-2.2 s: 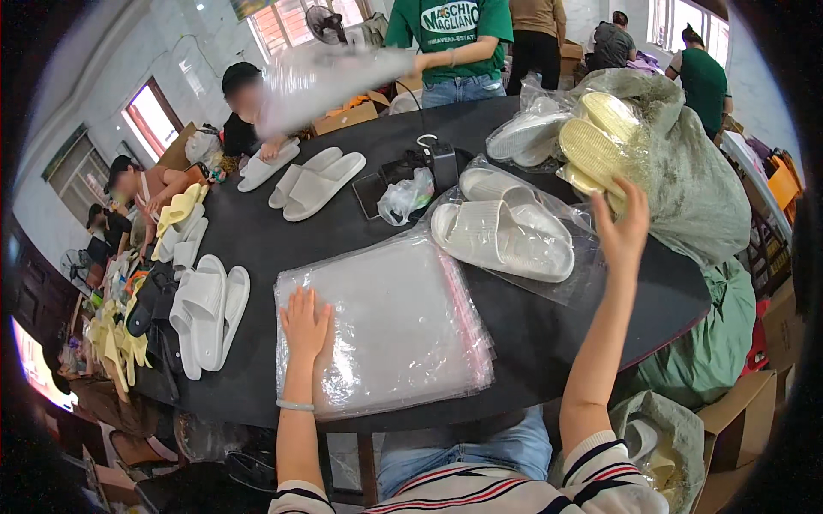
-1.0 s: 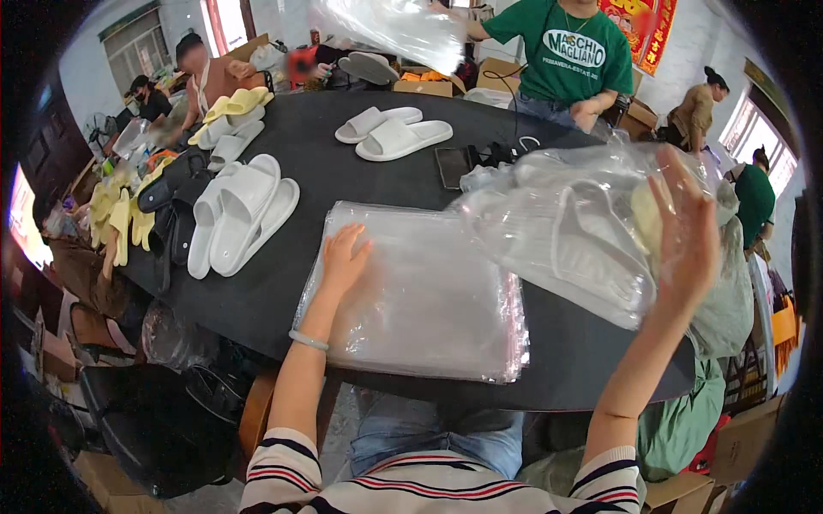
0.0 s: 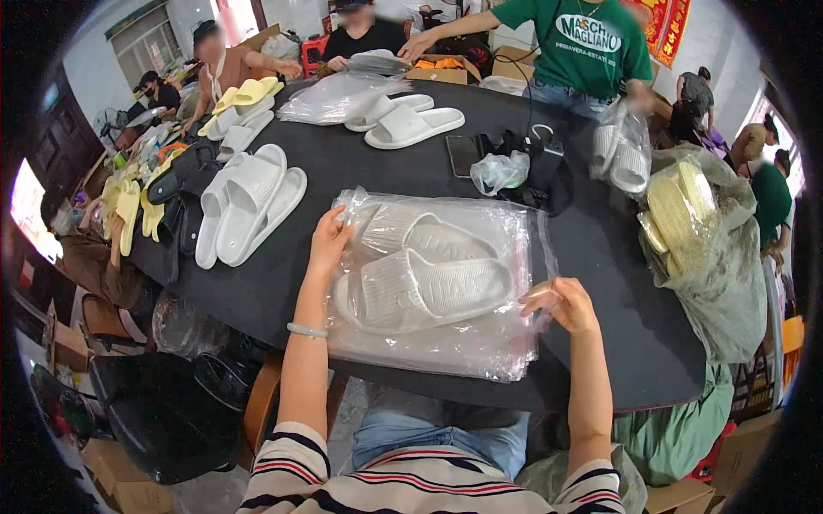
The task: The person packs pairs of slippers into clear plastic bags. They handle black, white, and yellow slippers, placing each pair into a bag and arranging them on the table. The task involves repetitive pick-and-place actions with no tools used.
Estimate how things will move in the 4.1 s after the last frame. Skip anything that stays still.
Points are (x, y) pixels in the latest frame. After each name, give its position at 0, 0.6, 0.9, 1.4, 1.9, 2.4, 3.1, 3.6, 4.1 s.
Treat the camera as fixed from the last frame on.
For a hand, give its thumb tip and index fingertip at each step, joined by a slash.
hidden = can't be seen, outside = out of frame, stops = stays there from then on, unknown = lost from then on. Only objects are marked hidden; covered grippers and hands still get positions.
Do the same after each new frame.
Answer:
pair of white slippers: (424, 267) (423, 267) (424, 272) (425, 276) (426, 280) (426, 282) (432, 280) (465, 283) (531, 293)
right hand: (560, 277)/(530, 290) (536, 326)/(534, 322) (553, 310)/(525, 315) (457, 286)/(454, 266) (427, 279)/(417, 257) (434, 284)/(422, 268) (440, 284)/(429, 267) (475, 291)/(467, 272) (546, 296)/(542, 279)

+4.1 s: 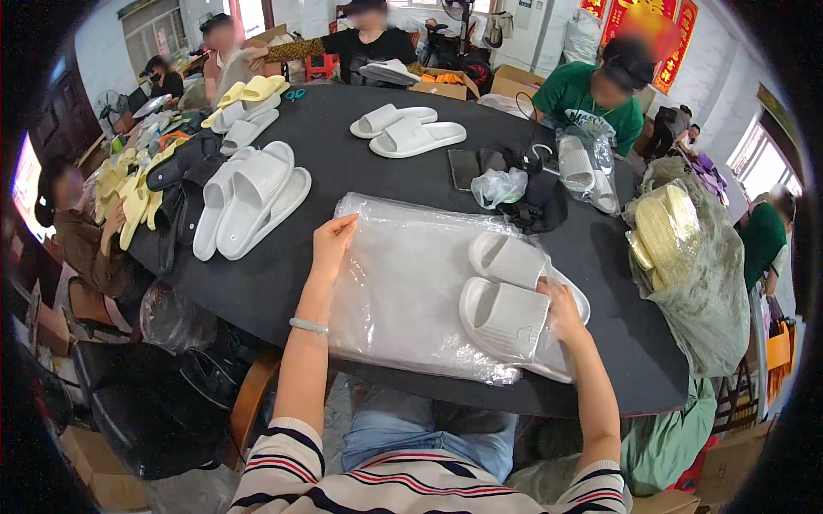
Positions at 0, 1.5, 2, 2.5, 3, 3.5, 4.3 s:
pair of white slippers: (521, 302) (521, 307) (521, 306) (586, 283) (549, 257) (440, 270) (431, 262)
clear plastic bag: (437, 285) (424, 285) (423, 288) (417, 288) (417, 288) hidden hidden
left hand: (352, 222)/(356, 215) (343, 290)/(341, 257) (347, 298)/(340, 264) (366, 297)/(355, 264) (370, 298)/(356, 265) (367, 298)/(357, 266) (444, 283)/(439, 227)
right hand: (535, 306)/(532, 290) (534, 308)/(528, 291) (534, 308)/(529, 294) (599, 282)/(599, 270) (587, 257)/(578, 232) (452, 273)/(451, 253) (475, 296)/(487, 279)

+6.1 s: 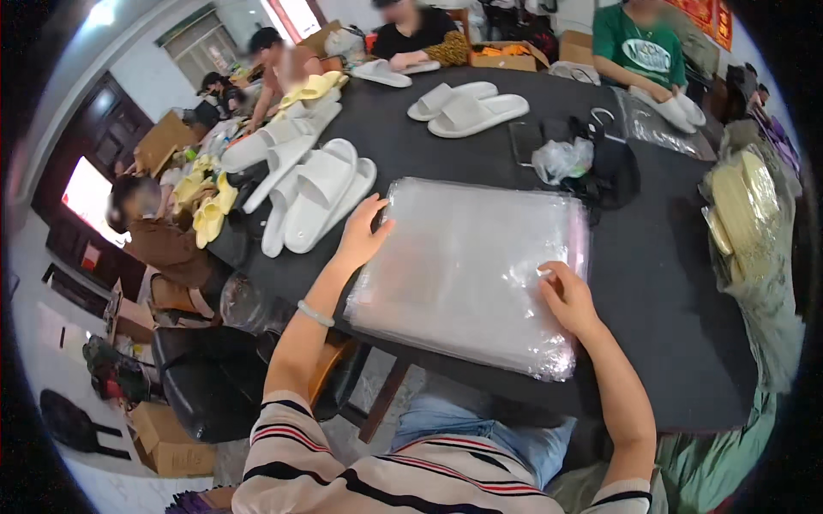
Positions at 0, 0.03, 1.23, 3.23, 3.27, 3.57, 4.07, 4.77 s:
pair of yellow slippers: (739, 212) (739, 212) (739, 212) (731, 233) (728, 228) (666, 194) (479, 267) (476, 268)
clear plastic bag: (742, 209) (742, 209) (742, 209) (729, 227) (726, 223) (673, 193) (492, 264) (495, 269)
left hand: (391, 223)/(385, 201) (395, 225)/(389, 203) (407, 237)/(398, 208) (410, 238)/(399, 213) (411, 239)/(401, 213) (419, 241)/(407, 213) (408, 234)/(404, 214) (403, 235)/(406, 230)
right hand: (544, 284)/(545, 267) (543, 285)/(544, 268) (629, 233)/(655, 212) (761, 254)/(767, 232) (763, 254)/(771, 232) (756, 224)/(749, 220) (602, 236)/(592, 233) (593, 337)/(587, 340)

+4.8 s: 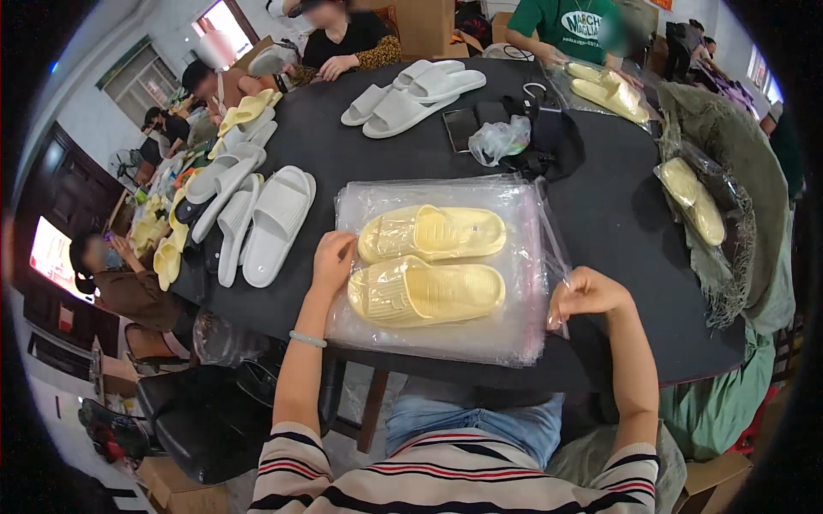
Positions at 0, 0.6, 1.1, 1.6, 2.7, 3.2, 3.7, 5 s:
pair of yellow slippers: (428, 263) (424, 265) (411, 262) (411, 267) (415, 266) (411, 268) (478, 262) (442, 256)
left hand: (351, 243)/(353, 238) (366, 187)/(372, 195) (345, 178)/(350, 181) (347, 204)/(352, 208) (349, 206)/(356, 211) (351, 210)/(353, 214) (357, 211)/(356, 214) (352, 212)/(350, 201)
right hand: (558, 311)/(552, 316) (535, 320)/(527, 308) (520, 353)/(520, 351) (547, 260)/(521, 259) (505, 253)/(515, 215) (403, 282)/(400, 251) (477, 265)/(484, 253) (466, 252)/(467, 242)

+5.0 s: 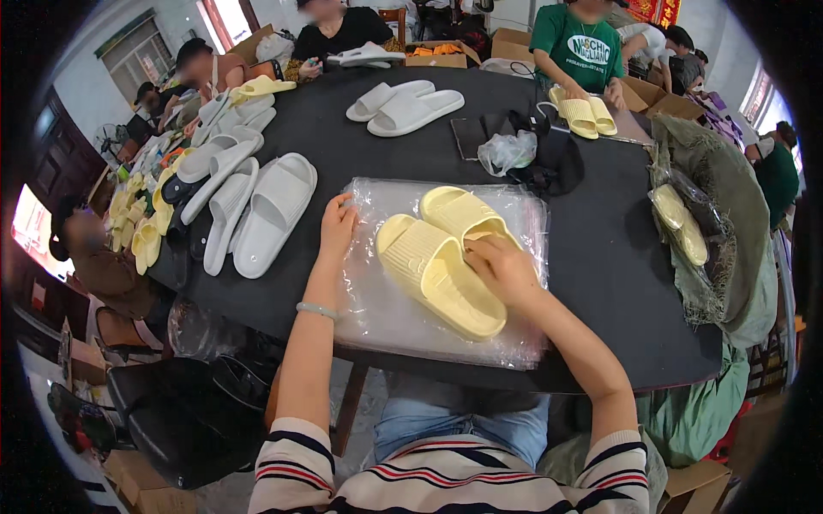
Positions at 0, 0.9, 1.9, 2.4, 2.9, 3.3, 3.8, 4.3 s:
pair of yellow slippers: (447, 260) (456, 262) (393, 265) (394, 269) (371, 266) (148, 153) (161, 197) (161, 197)
left hand: (355, 207)/(353, 196) (393, 225)/(400, 207) (385, 269)/(391, 260) (400, 302)/(390, 273) (369, 288)/(355, 258) (157, 149)/(155, 144) (301, 212)/(296, 184) (350, 236)/(340, 213)
right hand: (477, 256)/(477, 247) (519, 252)/(518, 240) (522, 255)/(520, 246) (523, 255)/(521, 246) (523, 255)/(520, 246) (526, 255)/(524, 246) (521, 257)/(519, 246) (515, 255)/(530, 226)

